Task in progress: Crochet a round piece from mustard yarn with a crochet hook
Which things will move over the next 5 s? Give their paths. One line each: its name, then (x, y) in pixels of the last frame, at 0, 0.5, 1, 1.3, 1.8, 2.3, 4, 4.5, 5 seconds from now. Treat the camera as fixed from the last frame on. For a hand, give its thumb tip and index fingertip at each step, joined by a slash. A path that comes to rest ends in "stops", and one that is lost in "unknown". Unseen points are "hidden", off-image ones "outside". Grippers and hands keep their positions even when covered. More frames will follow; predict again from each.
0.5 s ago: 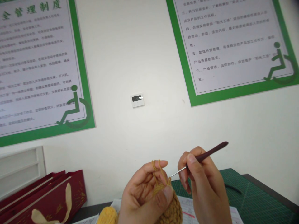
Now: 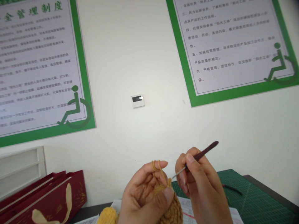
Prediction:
crochet hook with maroon handle: (194, 161) (190, 162) (177, 170) (182, 164) (190, 160) (191, 160) (208, 197) (201, 204) (175, 167)
round mustard crochet piece: (168, 207) (168, 206) (167, 204) (170, 200) (167, 190) (167, 190) (168, 195) (164, 196) (161, 197)
left hand: (173, 188)/(163, 165) (174, 189)/(165, 165) (169, 183)/(141, 144) (172, 185)/(146, 146) (169, 183)/(145, 153) (171, 183)/(147, 152) (172, 186)/(149, 154) unknown
right hand: (187, 152)/(186, 169) (182, 153)/(181, 172) (171, 160)/(171, 178) (176, 161)/(171, 169) (183, 160)/(177, 166) (186, 160)/(179, 165) (180, 194)/(183, 189) (179, 190)/(180, 187) (174, 157)/(174, 175)

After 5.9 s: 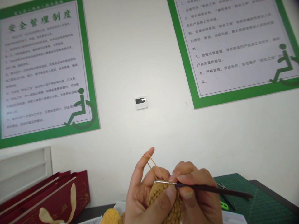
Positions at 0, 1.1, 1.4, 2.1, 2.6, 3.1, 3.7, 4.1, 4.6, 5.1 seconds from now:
crochet hook with maroon handle: (202, 187) (185, 168) (184, 169) (195, 166) (200, 198) (191, 168) (201, 166) (202, 199) (189, 164) (196, 163)
round mustard crochet piece: (165, 203) (166, 202) (169, 201) (173, 201) (176, 202) (174, 201) (171, 204) (177, 202) (173, 202) (172, 203)
left hand: (172, 185)/(151, 149) (175, 191)/(161, 152) (176, 185)/(138, 146) unknown
right hand: (186, 190)/(185, 184) (183, 156)/(180, 178) (179, 168)/(176, 176) (185, 166)/(181, 171) (188, 193)/(190, 187) (189, 162)/(188, 174) (200, 159)/(195, 174) (187, 186)/(186, 188) (190, 158)/(187, 172) (196, 162)/(188, 167)

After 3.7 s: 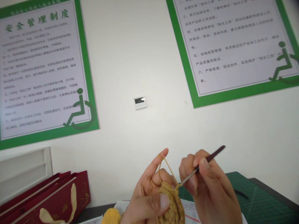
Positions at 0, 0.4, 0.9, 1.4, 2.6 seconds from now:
crochet hook with maroon handle: (200, 166) (202, 200) (189, 165) (195, 163) (225, 173)
round mustard crochet piece: (170, 205) (177, 203) (172, 202) stops
left hand: (170, 202)/(168, 151) (177, 198)/(162, 151) (174, 197)/(161, 150) (173, 194)/(160, 152) (174, 196)/(164, 155)
right hand: (199, 159)/(194, 174) (186, 186)/(185, 189) (189, 158)/(187, 172) (196, 162)/(187, 167) (210, 180)/(202, 181)

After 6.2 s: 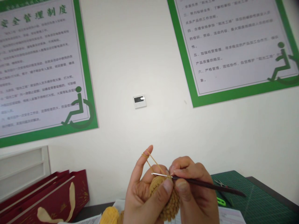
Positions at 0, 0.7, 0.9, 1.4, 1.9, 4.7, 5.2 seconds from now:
crochet hook with maroon handle: (197, 182) (196, 163) (193, 166) (189, 167) (198, 159) (211, 197) (235, 187)
round mustard crochet piece: (164, 197) (167, 206) (167, 207) (167, 199) (169, 185) (170, 196) (169, 192)
left hand: (171, 180)/(149, 148) (174, 195)/(159, 146) (172, 203)/(168, 153) (174, 179)/(152, 147) (173, 179)/(151, 152) (173, 183)/(152, 151) (173, 178)/(145, 147)
right hand: (181, 180)/(179, 178) (199, 162)/(187, 171) (196, 158)/(187, 171) (177, 169)/(174, 171) (191, 160)/(185, 164) (182, 190)/(184, 189) (200, 176)/(193, 178)

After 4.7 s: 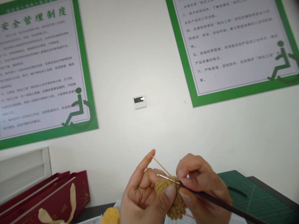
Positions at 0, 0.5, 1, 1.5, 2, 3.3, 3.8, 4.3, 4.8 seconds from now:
crochet hook with maroon handle: (210, 198) (234, 187) (188, 168) (204, 190) (202, 185) (189, 169) (193, 165) (180, 171) (193, 194)
round mustard crochet piece: (170, 197) (168, 193) (167, 194) (163, 195) (165, 200) (167, 199) (174, 191) (176, 199) (170, 194)
left hand: (172, 184)/(152, 152) (172, 179)/(145, 148) (169, 181)/(156, 152) (171, 180)/(153, 151) (171, 183)/(155, 151) (177, 183)/(143, 146) (173, 181)/(143, 148) (176, 185)/(139, 148) (173, 180)/(140, 148)
right hand: (181, 191)/(184, 191) (199, 177)/(192, 179) (180, 169)/(179, 172) (179, 186)/(179, 181) (183, 187)/(181, 181) (176, 170)/(176, 175) (182, 165)/(179, 168) (182, 162)/(178, 179) (178, 181)/(175, 184)

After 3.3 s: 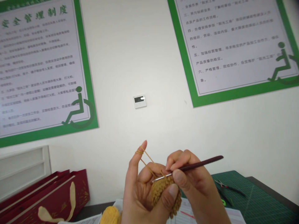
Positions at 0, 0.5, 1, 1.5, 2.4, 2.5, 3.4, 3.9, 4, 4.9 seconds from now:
crochet hook with maroon handle: (188, 167) (192, 163) (179, 170) (191, 192) (204, 175) (192, 190) (206, 194) (186, 164) (191, 166) (206, 160)
round mustard crochet piece: (166, 197) (173, 190) (175, 197) (169, 192) (170, 198) (170, 199) (172, 203) (169, 199) (170, 199) (168, 201)
right hand: (176, 168)/(175, 174) (181, 164)/(179, 166) (181, 161)/(177, 177) (177, 180)/(174, 182) (180, 171)/(183, 177) (176, 184)/(175, 185) (190, 184)/(189, 184) (183, 162)/(180, 170) (182, 168)/(179, 169) (204, 163)/(195, 166)

